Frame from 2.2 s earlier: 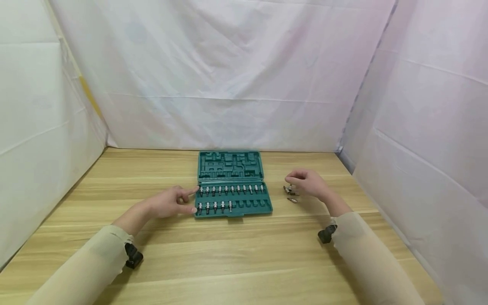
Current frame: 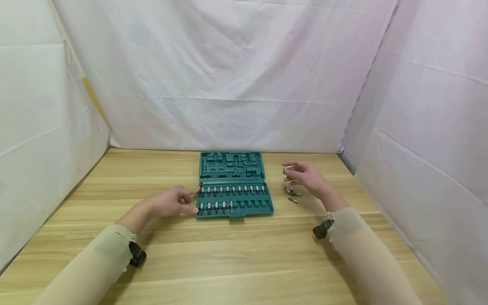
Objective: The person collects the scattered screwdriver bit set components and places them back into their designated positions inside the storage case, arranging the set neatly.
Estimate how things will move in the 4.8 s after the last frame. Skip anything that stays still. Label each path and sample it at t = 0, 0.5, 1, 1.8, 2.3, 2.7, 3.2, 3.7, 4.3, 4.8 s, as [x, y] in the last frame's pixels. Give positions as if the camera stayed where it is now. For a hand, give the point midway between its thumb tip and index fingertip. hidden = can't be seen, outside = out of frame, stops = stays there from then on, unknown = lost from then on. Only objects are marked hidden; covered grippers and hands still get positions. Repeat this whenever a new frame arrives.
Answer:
silver screwdriver bit socket: [284, 171] [274, 173] [267, 175] [259, 180] [253, 183] [251, 183] [246, 188] [242, 196] [238, 202] [239, 205]
right hand: [285, 169] [274, 172] [267, 176] [259, 181] [253, 184] [251, 184] [247, 189] [242, 198] [239, 202] [237, 202]

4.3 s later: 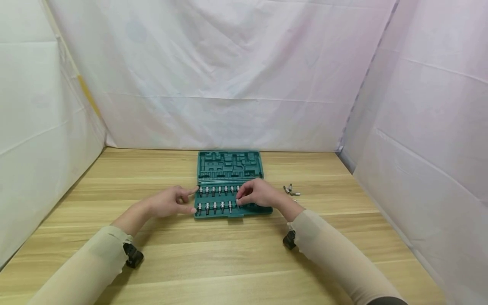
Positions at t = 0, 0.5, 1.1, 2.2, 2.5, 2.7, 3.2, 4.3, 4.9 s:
right hand: [237, 202] [236, 202] [235, 202] [236, 202] [236, 201] [239, 197] [276, 183] [298, 196] [300, 196]

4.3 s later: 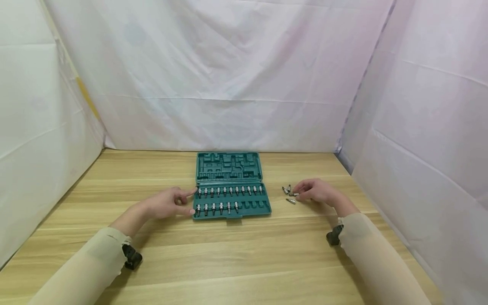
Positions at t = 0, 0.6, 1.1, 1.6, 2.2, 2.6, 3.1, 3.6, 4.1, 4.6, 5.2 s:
silver screwdriver bit socket: [294, 195] [296, 195] [301, 193] [299, 185] [286, 180] [270, 183] [254, 192] [244, 202] [244, 205] stops
right hand: [296, 196] [298, 197] [303, 195] [301, 186] [285, 180] [270, 182] [254, 192] [243, 202] [244, 205] [241, 202] [241, 202]

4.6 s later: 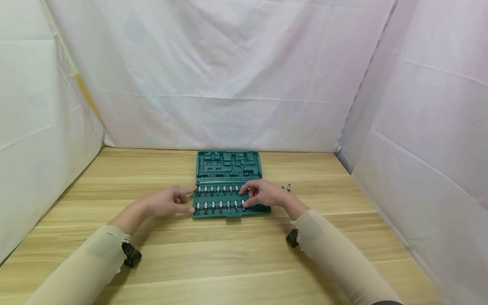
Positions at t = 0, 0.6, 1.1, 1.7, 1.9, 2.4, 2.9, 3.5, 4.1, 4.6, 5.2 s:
silver screwdriver bit socket: [291, 200] [291, 200] [291, 200] [291, 200] [291, 200] [291, 200] [291, 201] [291, 201] [284, 192] [270, 189] [261, 191]
right hand: [241, 201] [241, 201] [242, 201] [253, 190] [268, 185] [294, 194] [295, 201] [295, 203] [285, 193] [270, 189] [261, 191]

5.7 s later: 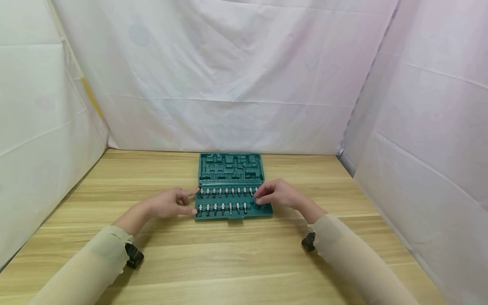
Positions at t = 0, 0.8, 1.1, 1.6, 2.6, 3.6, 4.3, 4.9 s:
silver screwdriver bit socket: [291, 189] [291, 189] [291, 189] [291, 189] hidden [292, 189] [294, 187] [275, 188]
right hand: [256, 201] [251, 206] [250, 202] [249, 203] [269, 188] [293, 192] [294, 188] [275, 188]

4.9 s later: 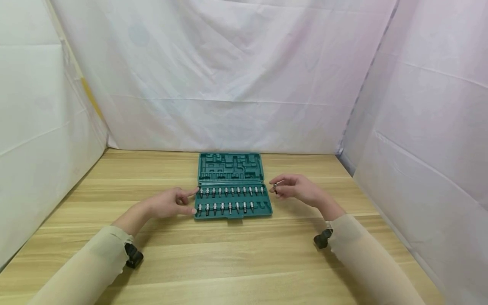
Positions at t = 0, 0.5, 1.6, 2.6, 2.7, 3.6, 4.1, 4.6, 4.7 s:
silver screwdriver bit socket: [274, 187] [267, 192] [259, 202] [259, 206] stops
right hand: [275, 187] [268, 192] [259, 204] [256, 200] [256, 201] [256, 201] [261, 198] [268, 199] [271, 198]

